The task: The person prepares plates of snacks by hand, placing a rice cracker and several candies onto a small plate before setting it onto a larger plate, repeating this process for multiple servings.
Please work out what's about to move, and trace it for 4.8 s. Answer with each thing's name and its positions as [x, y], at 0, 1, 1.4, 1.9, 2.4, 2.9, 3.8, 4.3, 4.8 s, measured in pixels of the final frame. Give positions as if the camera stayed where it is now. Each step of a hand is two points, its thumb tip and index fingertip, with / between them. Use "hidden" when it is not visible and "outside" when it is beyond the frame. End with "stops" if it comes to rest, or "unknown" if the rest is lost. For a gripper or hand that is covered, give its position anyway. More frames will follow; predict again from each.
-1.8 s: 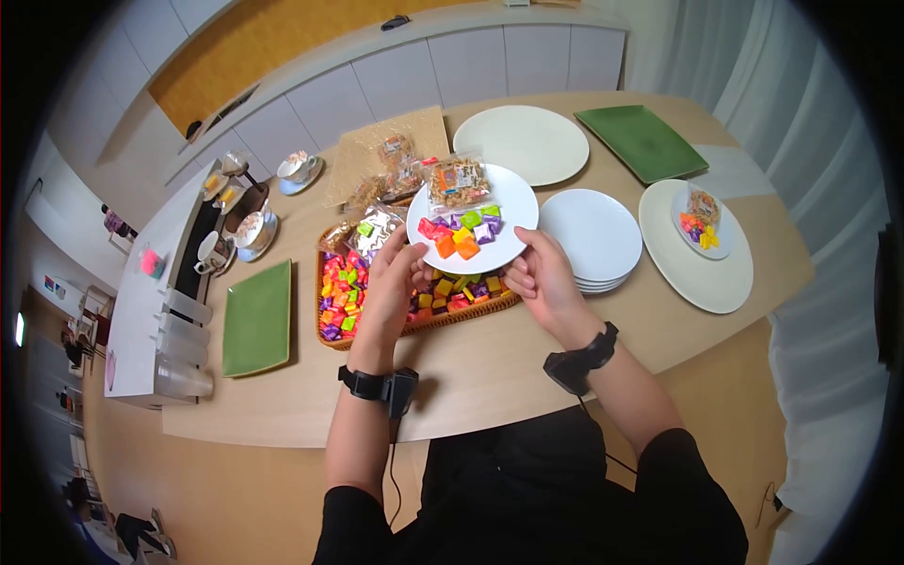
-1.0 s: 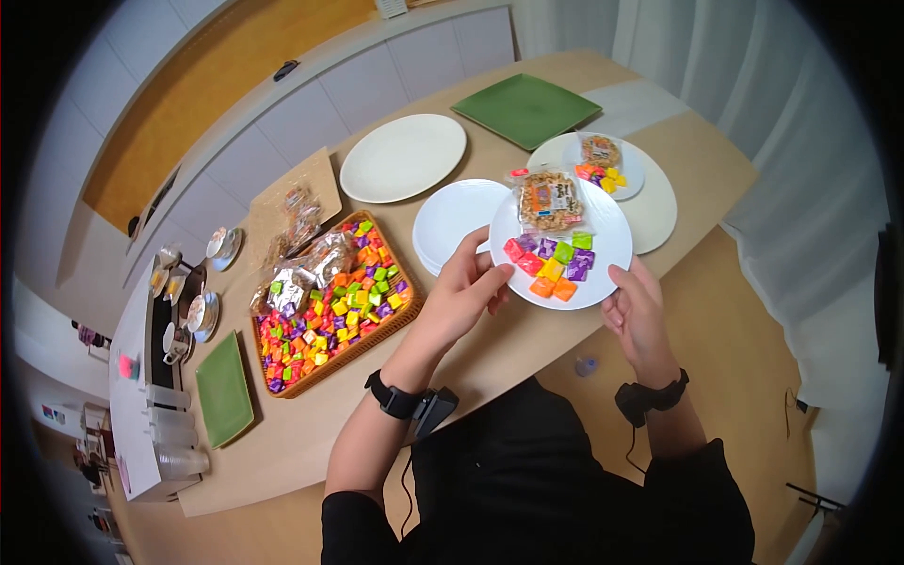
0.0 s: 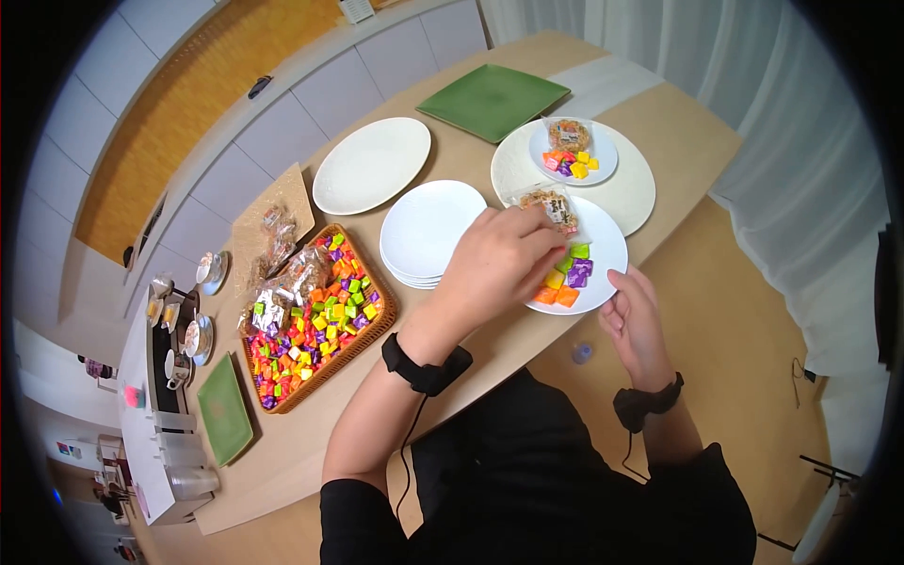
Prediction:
small white plate: [568, 254] [643, 200] [636, 195] [630, 183] [628, 178] [619, 172] stops
small white plate: [573, 153] [573, 151] [568, 152] [560, 150] [547, 148] stops
wrapped rice cracker: [549, 212] [638, 173] [630, 169] [625, 159] [622, 154] [609, 148] [602, 154] stops
left hand: [552, 249]/[558, 235] [550, 169]/[538, 153] [530, 157]/[525, 156] [524, 158]/[524, 157] [512, 158]/[510, 154] [512, 162]/[510, 158] [516, 165]/[502, 163] [380, 204]/[373, 193] [388, 250]/[374, 229]
right hand: [613, 271]/[601, 269] [673, 217]/[668, 214] [668, 213]/[664, 213] [656, 201]/[658, 202] [656, 194]/[656, 196] [653, 194]/[661, 183] [653, 198]/[661, 188] [559, 190]/[559, 172] [477, 221]/[479, 203]

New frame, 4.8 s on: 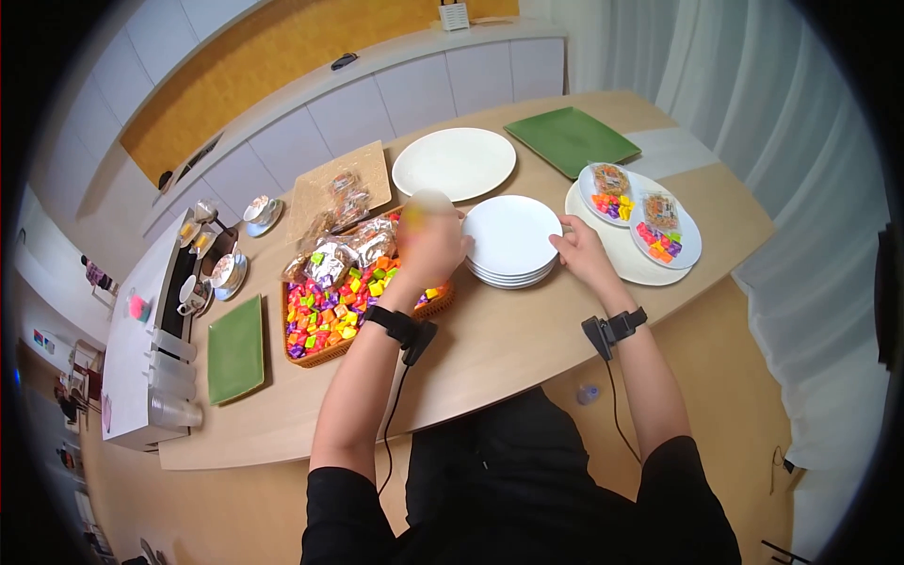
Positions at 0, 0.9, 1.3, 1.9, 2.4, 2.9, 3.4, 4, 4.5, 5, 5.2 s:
small white plate: [511, 234] [473, 233] [374, 242] [408, 218] [406, 225] [408, 224] [407, 225] [406, 227] [406, 227] [393, 248] [394, 246]
two yellow candies: hidden hidden hidden hidden hidden [387, 293] [398, 294] [398, 292] [371, 276] [393, 272] [386, 272]
left hand: [468, 240]/[458, 219] [401, 239]/[392, 220] [345, 254]/[339, 240] [374, 281]/[367, 275] [388, 302]/[378, 290] [388, 295]/[381, 287] [397, 298]/[395, 290] [392, 298]/[391, 289] [370, 280]/[366, 273] [389, 275]/[384, 266] [342, 261]/[335, 255]
right hand: [551, 238]/[553, 225] [522, 227]/[524, 209] [430, 225]/[427, 214] [452, 219]/[453, 228] [450, 222]/[450, 231] [449, 222]/[451, 229] [448, 222]/[448, 229] [446, 223]/[445, 230] [446, 224]/[444, 229] [429, 242]/[430, 247] [432, 241]/[433, 245]

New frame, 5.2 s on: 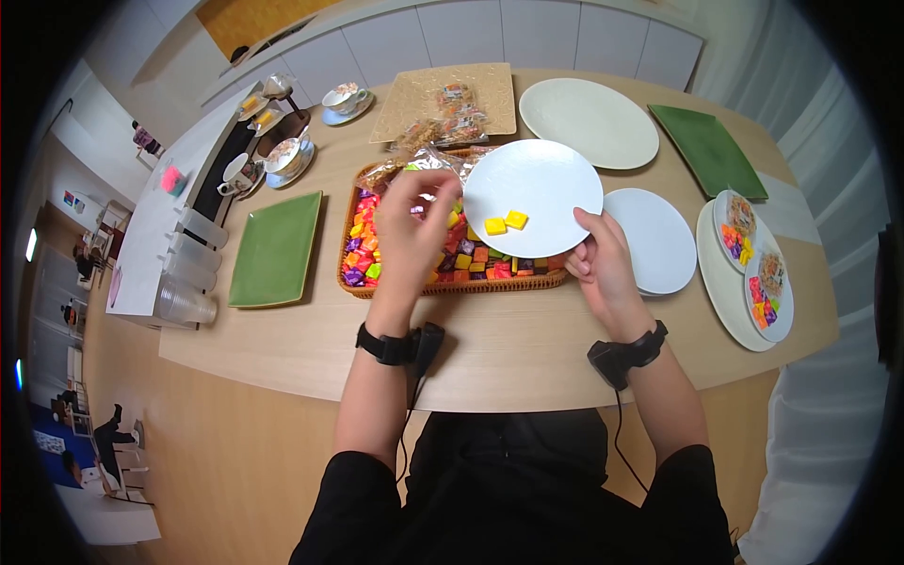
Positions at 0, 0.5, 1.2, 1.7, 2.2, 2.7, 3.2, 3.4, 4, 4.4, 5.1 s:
small white plate: [534, 198] [542, 191] [545, 191] [533, 200] [507, 232] [547, 187] [552, 186] [553, 186] [553, 186] [552, 187] [535, 201]
wrapped rice cracker: [428, 164] [427, 181] [431, 176] [442, 156] [484, 195] [528, 153] [534, 151] [536, 151] [535, 153] [536, 154] [514, 167]
two yellow candies: [506, 223] [515, 213] [515, 213] [506, 224] [489, 265] [519, 210] [523, 205] [525, 204] [525, 204] [524, 205] [513, 221]
two green candies: hidden hidden hidden hidden hidden hidden hidden hidden [497, 239] [492, 236] [507, 212]
left hand: [456, 191]/[448, 180] [430, 213]/[404, 170] [410, 202]/[412, 156] [453, 201]/[424, 151] [488, 227]/[464, 165] [452, 195]/[451, 179] [475, 235]/[479, 226] [477, 240]/[481, 225] [498, 247]/[508, 220] [499, 246]/[501, 225] [504, 221]/[492, 198]
right hand: [579, 209]/[573, 214] [589, 205]/[579, 206] [590, 204]/[579, 205] [580, 210]/[576, 218] [558, 226]/[558, 236] [596, 201]/[593, 212] [602, 199]/[599, 210] [602, 199]/[600, 209] [601, 199]/[597, 210] [600, 200]/[597, 210] [581, 211]/[579, 219]

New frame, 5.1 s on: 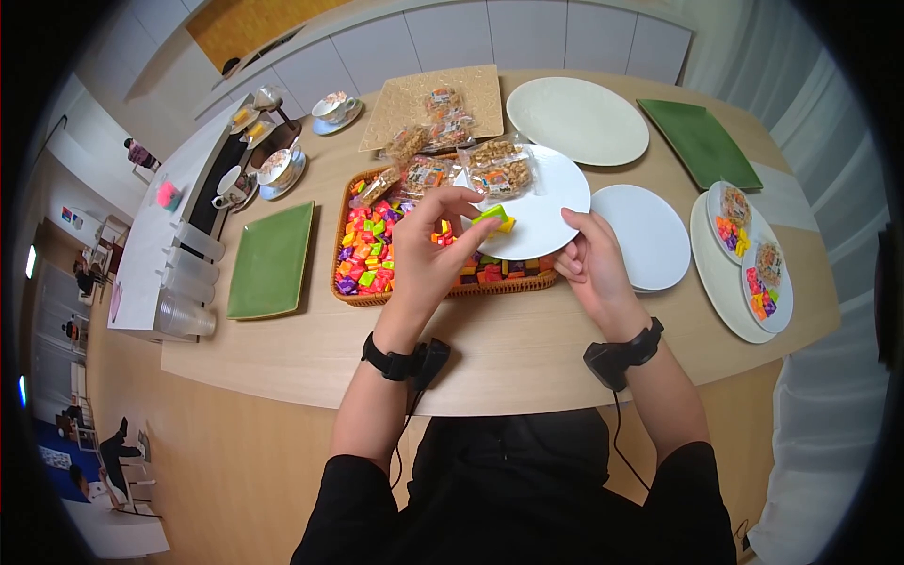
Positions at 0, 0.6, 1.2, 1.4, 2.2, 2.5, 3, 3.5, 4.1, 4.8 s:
small white plate: [521, 202] [545, 181] [544, 183] [544, 183] [542, 184] [543, 185] [537, 189] [515, 204] [542, 183] [539, 186]
wrapped rice cracker: [499, 169] [528, 147] [527, 150] [527, 150] [525, 152] [526, 153] [515, 157] [492, 174] [516, 153] [513, 156]
two yellow candies: [500, 223] [514, 196] [512, 199] [512, 198] [510, 200] stops
two green candies: [492, 215] [527, 204] [524, 206] [525, 207] [523, 207] [524, 207] [516, 214] [493, 229] [520, 205] [517, 209]
two orange candies: hidden hidden hidden [491, 240] [494, 243] [495, 244] [443, 197] [512, 234] [532, 212] [529, 217]
left hand: [489, 224]/[476, 201] [468, 213]/[459, 193] [487, 256]/[494, 233] [488, 253]/[496, 229] [493, 248]/[504, 236] [493, 251]/[499, 238] [454, 204]/[451, 188] [511, 239]/[512, 209] [450, 215]/[449, 202] [454, 233]/[451, 216]
right hand: [567, 210]/[567, 219] [593, 196]/[590, 204] [591, 197]/[588, 207] [591, 198]/[587, 206] [590, 197]/[586, 207] [590, 197]/[587, 208] [582, 202]/[579, 209] [562, 215]/[559, 218] [589, 199]/[586, 207] [587, 200]/[583, 210]

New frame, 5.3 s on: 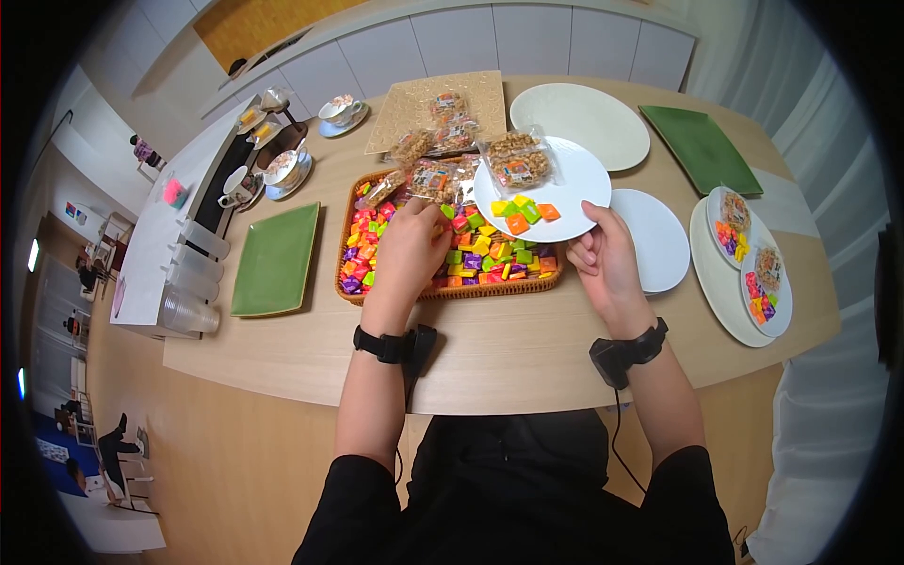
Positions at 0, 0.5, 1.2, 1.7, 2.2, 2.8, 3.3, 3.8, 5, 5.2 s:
small white plate: [542, 189] [542, 189] [540, 191] [534, 197] [536, 194] [535, 195] [534, 195] [534, 195] [527, 201] [522, 205]
wrapped rice cracker: [517, 161] [517, 159] [514, 164] [512, 164] [509, 167] [508, 169] [508, 169] [508, 169] [499, 176] [496, 179]
two yellow candies: [510, 205] [510, 204] [507, 209] [504, 211] [501, 212] [501, 213] [501, 213] [501, 213] [495, 221] [495, 220]
two green candies: [521, 212] [521, 210] [518, 215] [519, 224] [515, 220] [515, 220] [515, 219] [515, 219] [508, 227] [504, 231]
two orange candies: [533, 218] [534, 217] [530, 222] [523, 230] [525, 227] [526, 226] [527, 226] [527, 226] [519, 233] [515, 238]
two red candies: hidden [461, 221] [446, 189] [528, 195] [532, 200] [531, 201] [531, 201] [531, 201] [523, 207] [519, 211]
purple candies: hidden hidden hidden hidden hidden hidden hidden [452, 259] [444, 212] [487, 210]
left hand: [446, 229]/[441, 221] [466, 227]/[459, 220] [450, 203]/[439, 196] [528, 201]/[516, 178] [402, 185]/[403, 187] [415, 246]/[408, 234] [413, 246]/[409, 232] [444, 273]/[443, 267] [442, 222]/[429, 213] [490, 220]/[474, 205]

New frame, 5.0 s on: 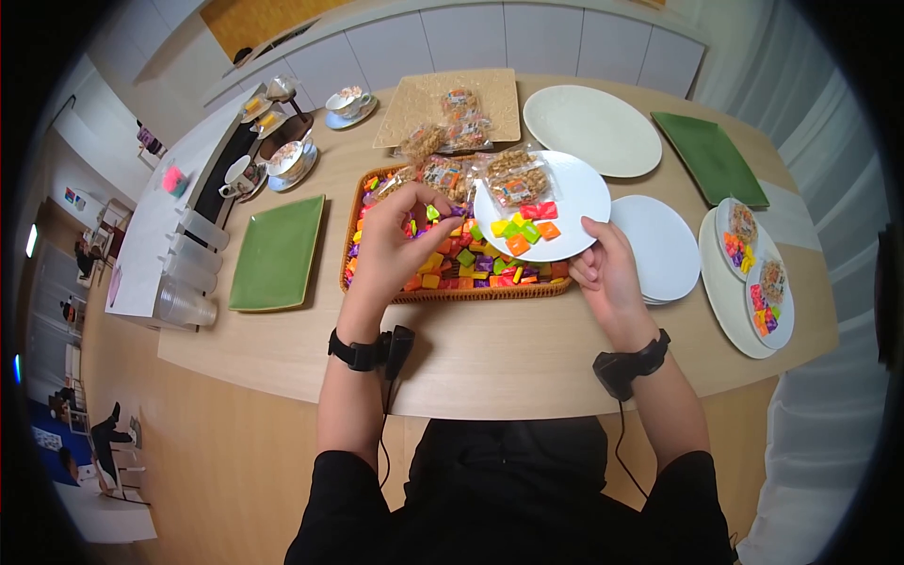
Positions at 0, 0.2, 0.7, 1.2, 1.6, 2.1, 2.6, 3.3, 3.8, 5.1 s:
purple candies: [458, 212] [503, 212] [556, 220] [566, 212] [566, 213] [565, 213] [566, 213] [564, 215] [557, 219] [554, 222]
orange candies: hidden hidden hidden hidden hidden hidden hidden [426, 255] [453, 212] [522, 222]
left hand: [455, 222]/[442, 213] [506, 223]/[490, 207] [541, 194]/[525, 181] [431, 199]/[422, 203] [444, 231]/[429, 220] [449, 250]/[434, 236] [439, 241]/[428, 229] [428, 263]/[421, 245] [459, 223]/[445, 200] [499, 244]/[476, 212]

